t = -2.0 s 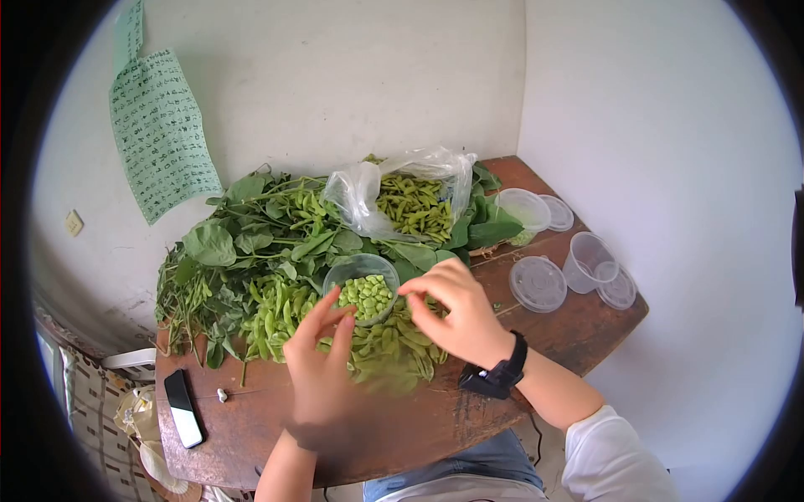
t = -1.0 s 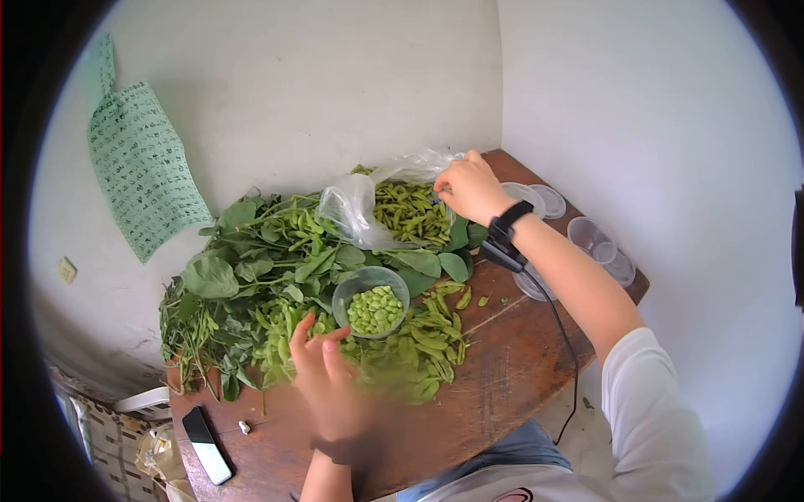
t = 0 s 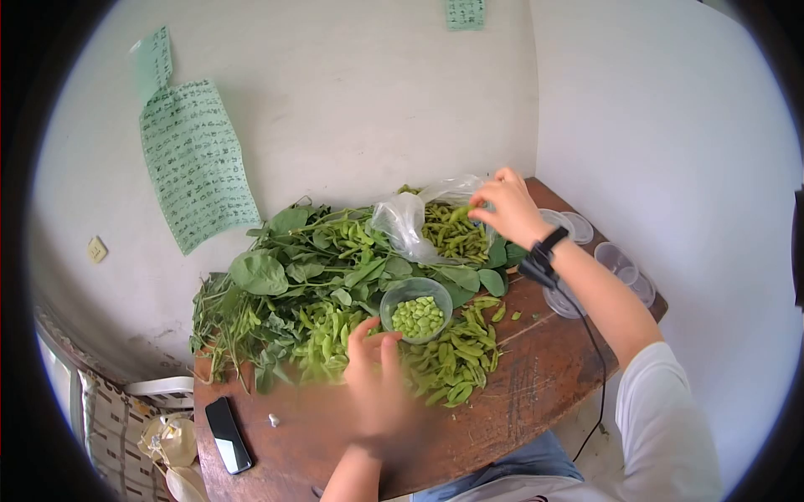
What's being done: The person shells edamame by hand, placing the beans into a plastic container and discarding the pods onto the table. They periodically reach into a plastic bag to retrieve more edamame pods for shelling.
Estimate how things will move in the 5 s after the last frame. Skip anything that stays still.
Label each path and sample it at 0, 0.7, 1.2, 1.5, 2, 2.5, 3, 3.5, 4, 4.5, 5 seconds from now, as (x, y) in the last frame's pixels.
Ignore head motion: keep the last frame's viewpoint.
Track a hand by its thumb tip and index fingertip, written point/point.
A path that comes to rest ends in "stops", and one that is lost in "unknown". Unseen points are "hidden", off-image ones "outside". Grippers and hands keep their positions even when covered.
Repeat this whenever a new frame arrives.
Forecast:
green edamame pod: (462, 211) (441, 331) (446, 345) (449, 355) (447, 351) (442, 341) (438, 348) (441, 354) (440, 351) (444, 350) (444, 345)
left hand: (384, 339)/(377, 323) (441, 357)/(451, 360) (444, 356)/(455, 358) (449, 367)/(456, 364) (448, 364)/(451, 363) (448, 357)/(441, 340) (442, 357)/(431, 354) (448, 360)/(431, 360) (448, 358)/(436, 345) (440, 363)/(438, 339) (437, 363)/(437, 335)
right hand: (476, 215)/(478, 207) (446, 336)/(432, 324) (451, 353)/(436, 341) (453, 363)/(441, 355) (451, 357)/(432, 338) (446, 347)/(452, 338) (446, 352)/(452, 342) (449, 356)/(449, 344) (449, 352)/(451, 343) (448, 354)/(459, 342) (444, 353)/(462, 347)

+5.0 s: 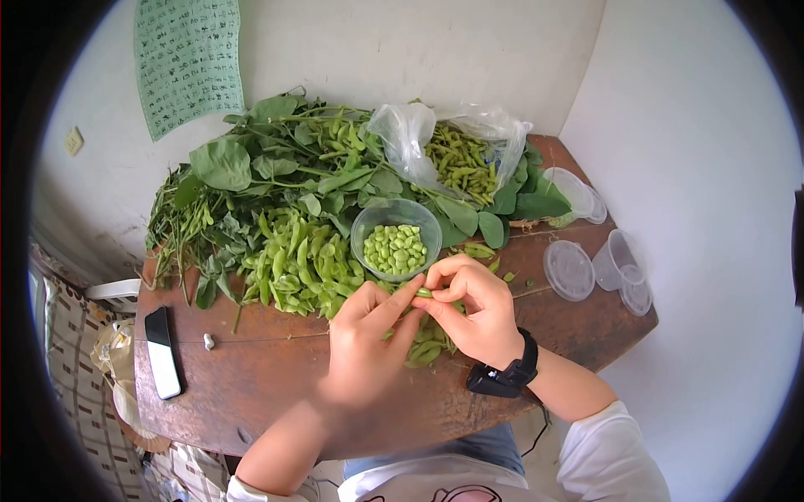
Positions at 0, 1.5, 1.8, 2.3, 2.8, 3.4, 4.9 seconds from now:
green edamame pod: (423, 294) (374, 247) (381, 254) (393, 267) (413, 285) (418, 290) (398, 278)
left hand: (408, 315)/(418, 279) (369, 275)/(362, 268) (356, 268)/(345, 254) (388, 285)/(376, 259) (399, 298)/(397, 278) (412, 308)/(408, 301) (400, 295)/(389, 257)
right hand: (421, 304)/(446, 303) (382, 271)/(375, 265) (399, 227)/(396, 217) (417, 280)/(409, 260) (432, 295)/(439, 283) (438, 306)/(444, 301) (414, 296)/(409, 277)

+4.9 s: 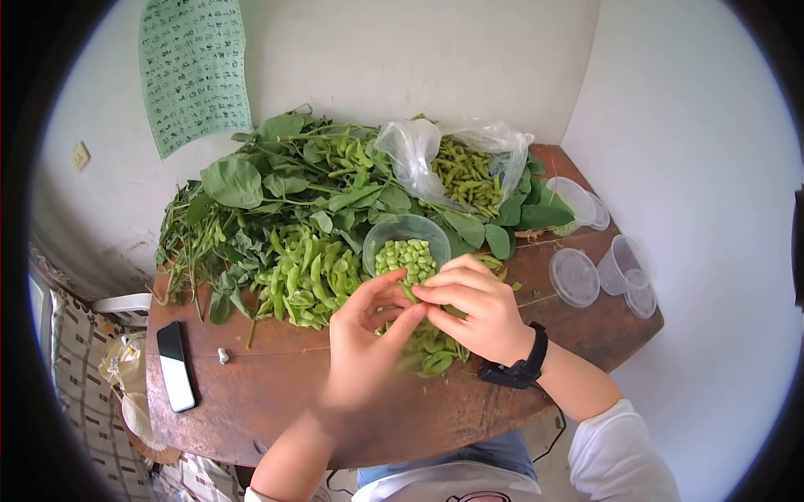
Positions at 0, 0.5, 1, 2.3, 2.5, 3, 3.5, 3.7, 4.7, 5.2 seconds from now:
green edamame pod: (411, 291) (411, 301) (411, 303) (417, 297) (475, 295) hidden hidden hidden hidden hidden
shelled green bean: hidden hidden hidden (409, 298) (395, 285) hidden hidden hidden hidden hidden
left hand: (414, 308)/(402, 272) (405, 314)/(401, 272) (404, 316)/(400, 281) (407, 309)/(406, 293) (395, 296)/(391, 279) (387, 276)/(381, 256) (347, 285)/(393, 314) (343, 286)/(393, 310) (348, 284)/(377, 282) (362, 286)/(380, 282)
right hand: (427, 308)/(422, 290) (422, 316)/(428, 305) (420, 319)/(432, 317) (429, 309)/(430, 292) (457, 290)/(446, 285) (449, 277)/(455, 286) (500, 159)/(494, 158) (491, 165)/(489, 165) (499, 170)/(496, 164) (492, 152)/(491, 147)

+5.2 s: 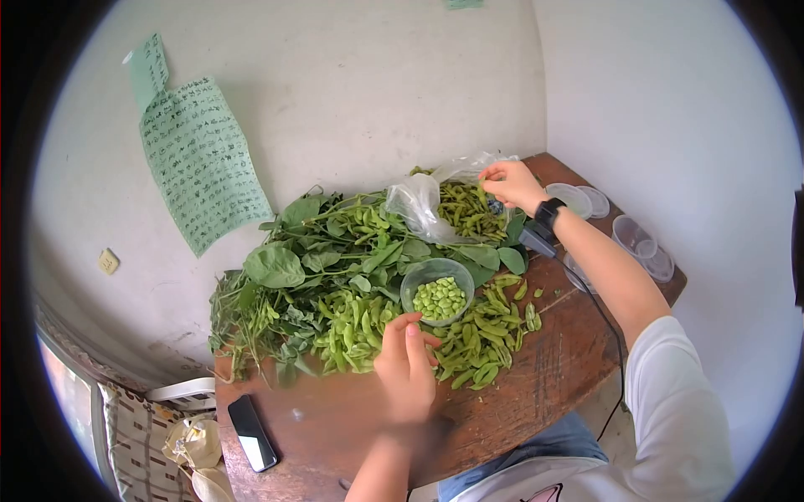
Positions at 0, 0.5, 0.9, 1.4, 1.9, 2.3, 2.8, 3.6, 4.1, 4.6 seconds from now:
green edamame pod: (482, 187) (461, 319) (469, 325) (474, 331) (474, 331) (477, 338) (478, 342) (476, 339) stops
left hand: (407, 324)/(420, 318) (448, 328)/(467, 333) (465, 334)/(472, 335) (470, 341)/(475, 337) (469, 344)/(477, 342) (475, 349)/(486, 349) (476, 347)/(487, 349) (473, 348)/(482, 350) (475, 350)/(485, 353) (478, 348)/(484, 345)
right hand: (483, 186)/(481, 181) (474, 316)/(458, 303) (480, 321)/(470, 316) (482, 333)/(472, 319) (481, 336)/(471, 319) (483, 347)/(470, 329) (485, 347)/(474, 335) (482, 343)/(471, 332) (482, 345)/(460, 320) (481, 339)/(457, 311)

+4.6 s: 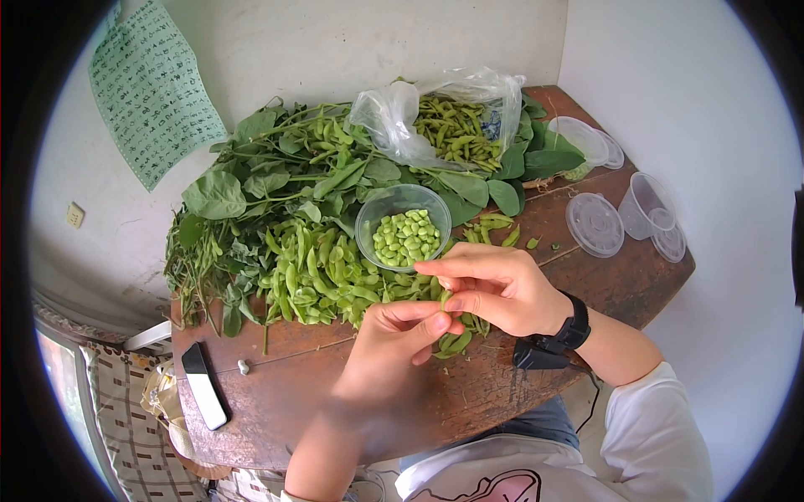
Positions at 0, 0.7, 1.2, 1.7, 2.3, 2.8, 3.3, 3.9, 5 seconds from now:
green edamame pod: (446, 299) (448, 294) (445, 309) (450, 334) (448, 331) (440, 310) (438, 304) (428, 296) (432, 289)
left hand: (446, 319)/(455, 311) (449, 309)/(454, 299) (445, 317)/(437, 291) (441, 325)/(443, 311) (444, 322)/(439, 317) (436, 313)/(425, 297) (443, 315)/(429, 296) (443, 303)/(425, 292) (426, 306)/(420, 285)
right hand: (451, 307)/(421, 265) (454, 301)/(423, 253) (457, 318)/(463, 234) (455, 340)/(445, 295) (452, 330)/(430, 293) (455, 308)/(432, 277) (451, 307)/(435, 283) (443, 295)/(431, 252) (451, 298)/(446, 283)

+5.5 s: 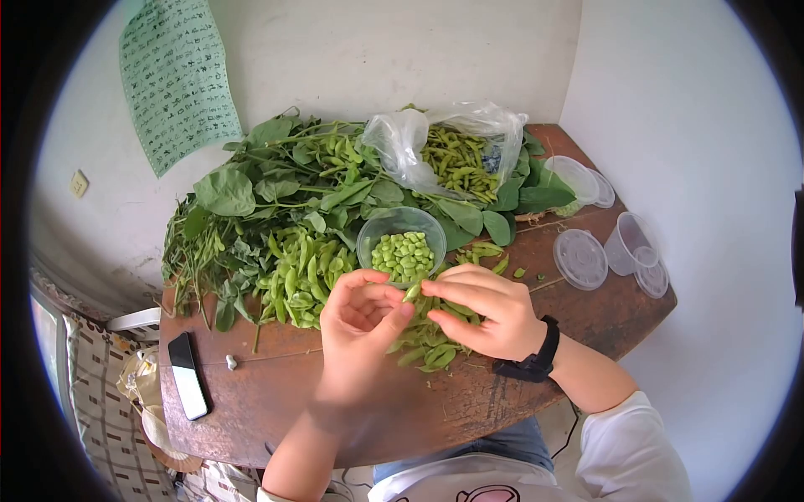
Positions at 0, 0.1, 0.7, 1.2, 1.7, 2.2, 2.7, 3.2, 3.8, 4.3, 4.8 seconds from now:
green edamame pod: (412, 292) (416, 295) (420, 295) (407, 291) (412, 294) (405, 296) (414, 297) (427, 287) (437, 289) (416, 298) (414, 300)
left hand: (409, 310)/(386, 276) (412, 312)/(386, 276) (419, 314)/(400, 282) (404, 305)/(378, 278) (412, 310)/(388, 281) (407, 305)/(383, 280) (411, 313)/(405, 293) (398, 299)/(399, 284) (429, 307)/(418, 285) (420, 309)/(420, 303) (418, 309)/(416, 304)
right hand: (436, 316)/(428, 289) (437, 311)/(428, 283) (440, 299)/(430, 284) (419, 298)/(417, 274) (436, 286)/(425, 275) (425, 304)/(420, 289) (431, 311)/(425, 295) (440, 286)/(436, 277) (442, 295)/(439, 266) (439, 304)/(430, 278) (430, 308)/(424, 286)

